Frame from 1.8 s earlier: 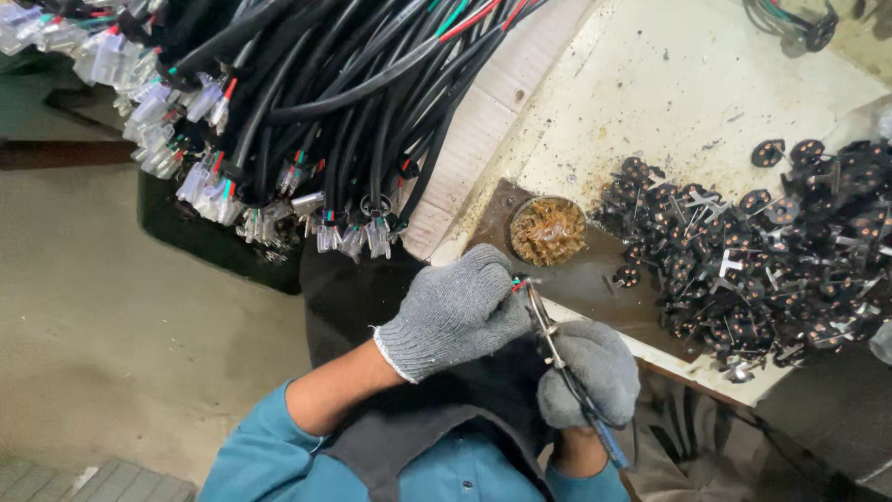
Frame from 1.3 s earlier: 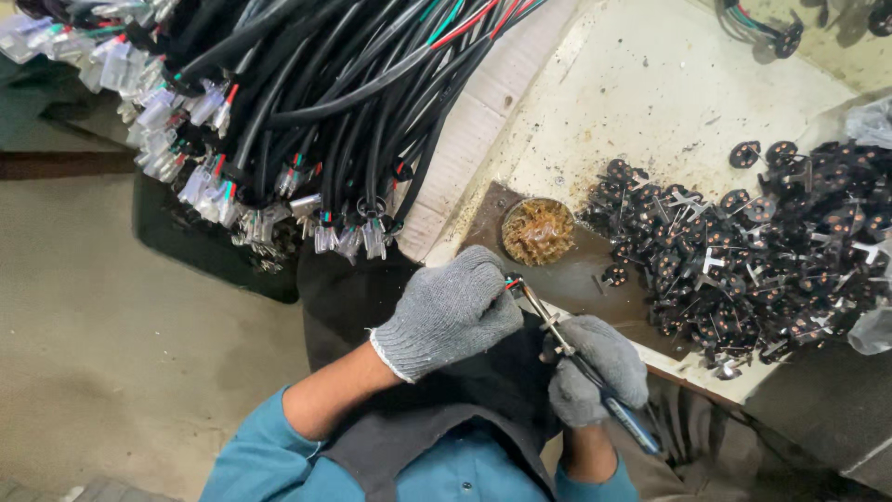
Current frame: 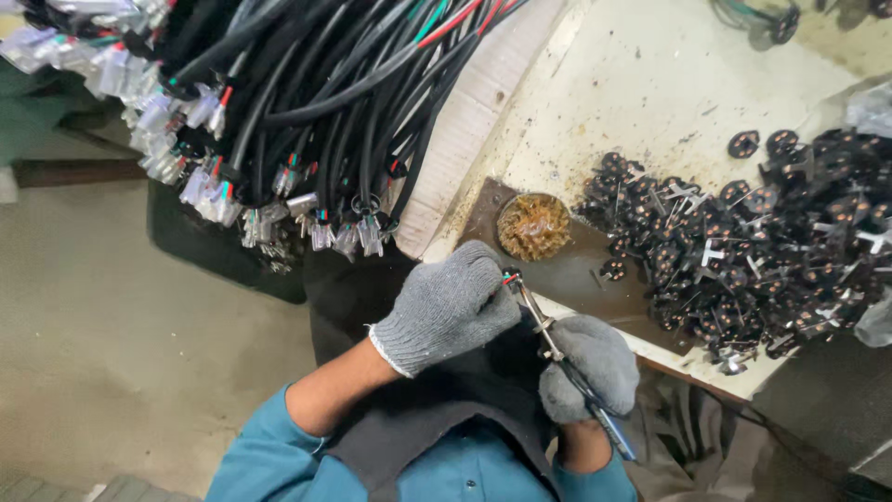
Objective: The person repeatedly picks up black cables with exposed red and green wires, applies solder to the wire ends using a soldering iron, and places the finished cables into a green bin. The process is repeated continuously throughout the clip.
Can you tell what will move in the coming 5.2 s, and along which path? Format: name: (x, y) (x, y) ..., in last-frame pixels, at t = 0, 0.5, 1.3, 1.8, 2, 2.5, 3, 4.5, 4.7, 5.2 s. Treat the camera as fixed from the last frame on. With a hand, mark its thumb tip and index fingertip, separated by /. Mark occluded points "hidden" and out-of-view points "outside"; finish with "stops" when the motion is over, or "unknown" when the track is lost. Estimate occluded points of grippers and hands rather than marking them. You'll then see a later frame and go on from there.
blue-handled soldering iron: (571, 374) (574, 368) (606, 360) (663, 357) (632, 349) (592, 334) (621, 299) (570, 305) (559, 318) (576, 310)
black cable with red and green wires and round contact disc: (506, 280) (505, 276) (507, 270) (510, 268) (511, 270) (510, 271) (496, 264) (495, 259) (493, 262) (429, 317)
small black round contact disc: (613, 269) (613, 269) (613, 269) (613, 269) (613, 269) (555, 282) (555, 268) stops
left hand: (511, 300)/(491, 291) (516, 296)/(493, 286) (521, 290)/(493, 280) (520, 283)/(495, 277) (518, 286)/(496, 277) (520, 286)/(494, 277) (505, 279)/(481, 272) (499, 266)/(482, 261) (496, 267)/(482, 260) (415, 330)/(436, 309)
right hand: (554, 341)/(556, 334) (554, 355)/(563, 329) (602, 355)/(594, 315) (630, 338)/(668, 314) (639, 322)/(650, 300) (559, 285)/(576, 274) (605, 259)/(639, 250) (573, 286)/(583, 269) (559, 296)/(564, 274) (569, 283)/(578, 269)

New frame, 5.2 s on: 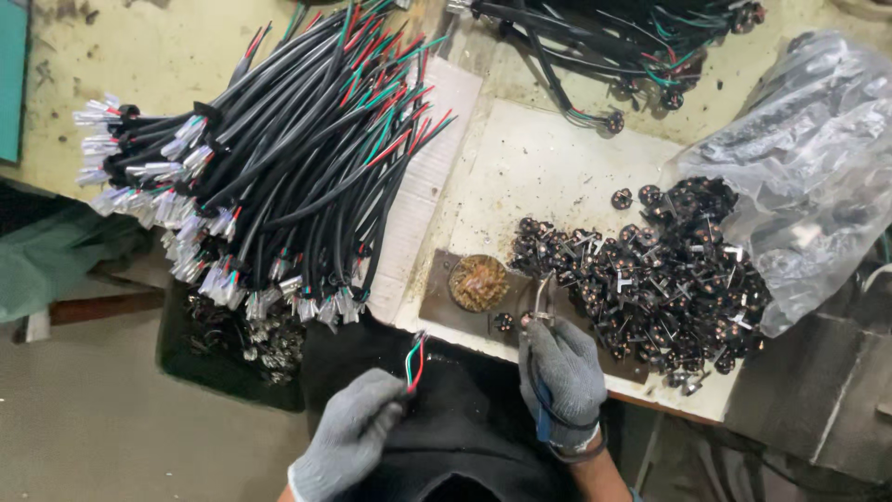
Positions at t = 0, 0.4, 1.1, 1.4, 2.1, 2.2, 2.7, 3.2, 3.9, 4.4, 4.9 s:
blue-handled soldering iron: (538, 363) (533, 349) (593, 393) (562, 374) (700, 376) (586, 386) (573, 388) (564, 389) (582, 395) (574, 379) (567, 371)
black cable with red and green wires: hidden hidden hidden (290, 114) (482, 394) (469, 384) (489, 372) (491, 384) (486, 401) (492, 396) (491, 384)
right hand: (529, 340)/(530, 325) (528, 328)/(530, 309) (551, 359)/(561, 344) (538, 358)/(543, 342) (614, 381)/(642, 349) (544, 395)/(578, 351) (538, 384)/(581, 349) (516, 392)/(544, 354) (526, 388)/(576, 356) (522, 386)/(573, 344) (517, 372)/(557, 336)

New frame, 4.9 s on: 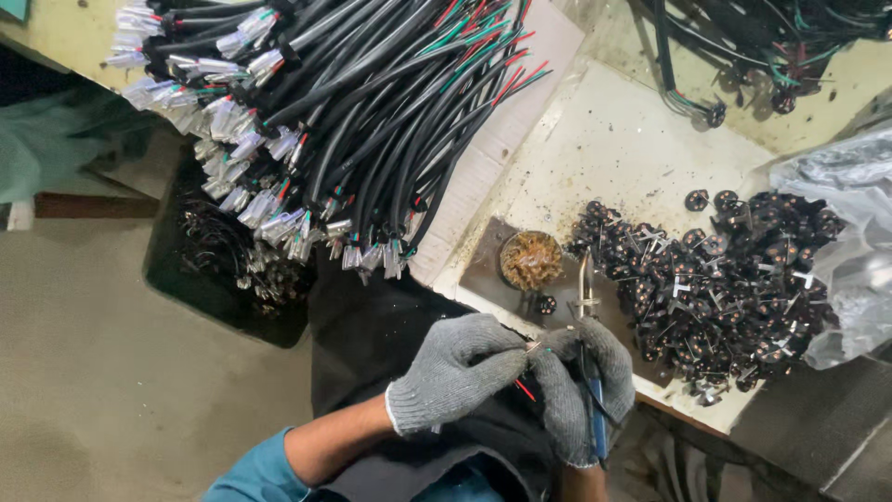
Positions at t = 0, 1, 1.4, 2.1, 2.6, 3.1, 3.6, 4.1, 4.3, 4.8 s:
blue-handled soldering iron: (590, 363) (611, 399) (598, 409) (581, 404) (576, 408) (591, 408) (573, 415) (584, 404) (577, 407) (608, 390)
black cable with red and green wires: (513, 363) (501, 333) (507, 338) (506, 337) (508, 337) (509, 341) (507, 343) (505, 338) stops
left hand: (521, 362)/(522, 347) (520, 337)/(508, 323) (531, 345)/(517, 328) (533, 337)/(513, 326) (534, 340)/(513, 330) (531, 346)/(512, 331) (530, 347)/(511, 336) (526, 340)/(508, 333) stops
right hand: (537, 354)/(586, 327) (602, 377)/(590, 355) (583, 389)/(581, 369) (560, 390)/(568, 369) (557, 383)/(559, 372) (572, 392)/(576, 372) (551, 398)/(562, 381) (561, 380)/(564, 363) (558, 386)/(564, 367) (590, 386)/(577, 360)

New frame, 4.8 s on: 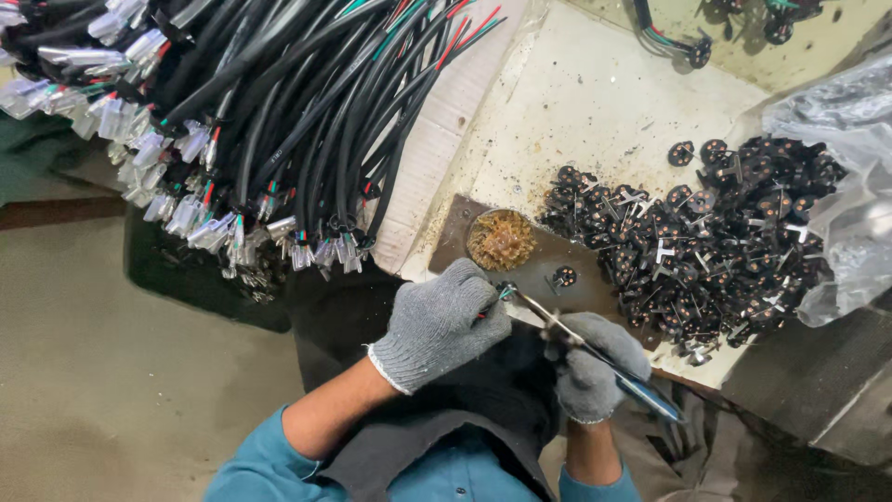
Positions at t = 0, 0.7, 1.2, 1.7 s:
blue-handled soldering iron: (596, 356) (605, 358) (604, 358) (617, 368)
right hand: (577, 353)/(564, 327) (602, 340)/(629, 312) (594, 345)/(600, 314) (592, 365)/(585, 324)

